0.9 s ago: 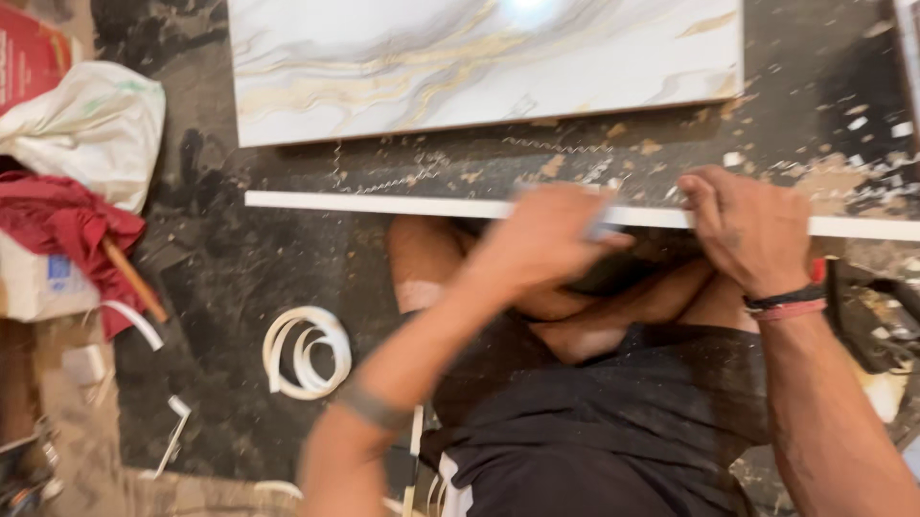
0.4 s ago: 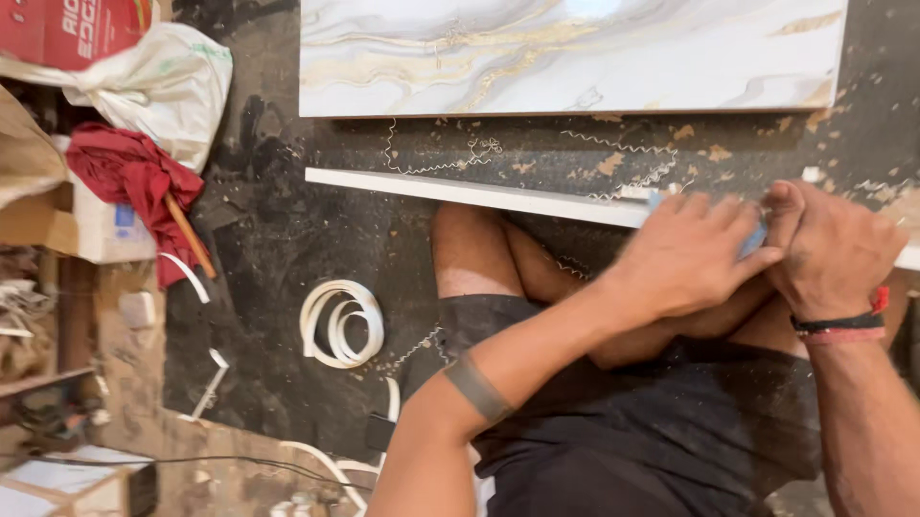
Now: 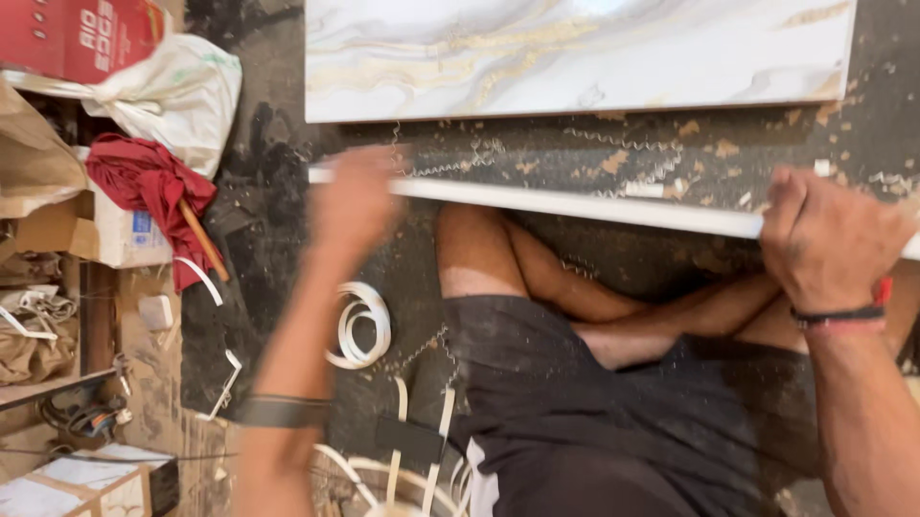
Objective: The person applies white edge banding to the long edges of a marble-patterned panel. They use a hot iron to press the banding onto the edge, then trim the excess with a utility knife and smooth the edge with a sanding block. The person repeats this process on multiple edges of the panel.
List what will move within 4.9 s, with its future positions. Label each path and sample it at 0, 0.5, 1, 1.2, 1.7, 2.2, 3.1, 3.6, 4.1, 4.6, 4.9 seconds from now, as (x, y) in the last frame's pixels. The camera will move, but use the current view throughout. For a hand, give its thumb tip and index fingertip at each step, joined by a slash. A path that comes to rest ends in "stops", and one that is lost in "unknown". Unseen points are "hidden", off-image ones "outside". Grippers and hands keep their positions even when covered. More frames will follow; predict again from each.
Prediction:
marble-patterned panel with white edge banding: (704, 221) (710, 222) (717, 209) (721, 213) (707, 204) (665, 184) (694, 189) (706, 186) (696, 188) (682, 202) (676, 195)
blue-backed sandpaper piece: (359, 172) (306, 176) (563, 188) (545, 177) (508, 155) (478, 137) (444, 141) (402, 145) (435, 141) (700, 117) (803, 133)
left hand: (396, 190)/(408, 163) (355, 181)/(363, 153) (629, 211)/(624, 175) (300, 159)/(288, 190) (476, 218)/(469, 179) (527, 130)/(518, 81) (498, 109)/(477, 75) (453, 117)/(423, 83) (485, 119)/(480, 77) (680, 74)/(687, 83) (699, 83)/(679, 68)
right hand: (795, 182)/(785, 208) (796, 174)/(786, 215) (808, 159)/(788, 186) (802, 155)/(784, 178) (651, 173)/(672, 154) (674, 151)/(694, 128) (655, 170)/(695, 141) (783, 183)/(822, 139) (780, 184)/(828, 150) (744, 197)/(793, 137) (845, 141)/(854, 112)

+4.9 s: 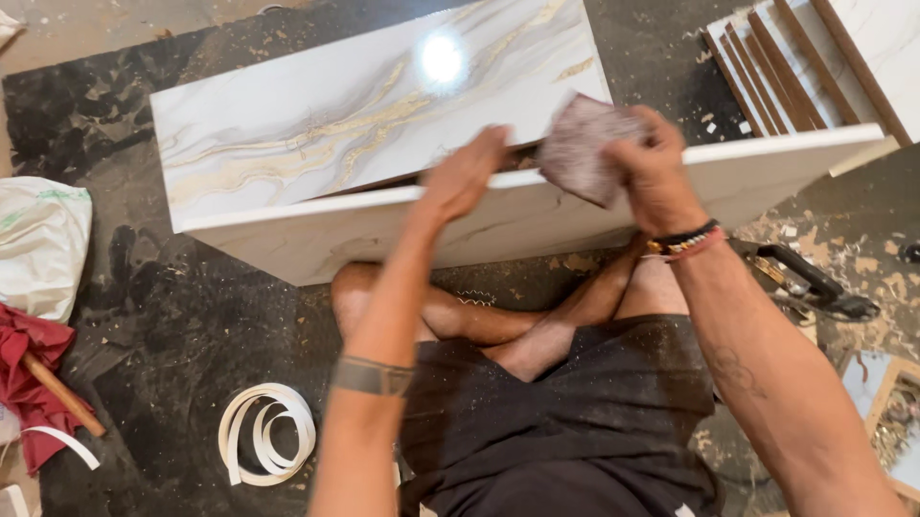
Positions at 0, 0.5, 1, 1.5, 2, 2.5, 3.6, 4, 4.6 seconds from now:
marble-patterned panel with white edge banding: (525, 215) (510, 217) (516, 211) (523, 213) (527, 208) (512, 220) (543, 211) (535, 210) (532, 217)
blue-backed sandpaper piece: (589, 148) (543, 189) (754, 159) (842, 136) (707, 157) (530, 187) (459, 213) outside hidden
left hand: (506, 128)/(494, 121) (432, 215)/(436, 190) (431, 207)/(437, 184) (421, 212)/(430, 184) (414, 214)/(430, 184) (412, 215)/(427, 186) (436, 223)/(441, 186) (465, 203)/(439, 191) (525, 195)/(478, 190)
right hand: (615, 147)/(614, 127) (532, 197)/(545, 144) (736, 155)/(786, 84) (795, 154)/(838, 92) (699, 165)/(721, 113) (554, 213)/(544, 159) (482, 242)/(459, 193) (918, 164)/outside (725, 279)/(728, 265)

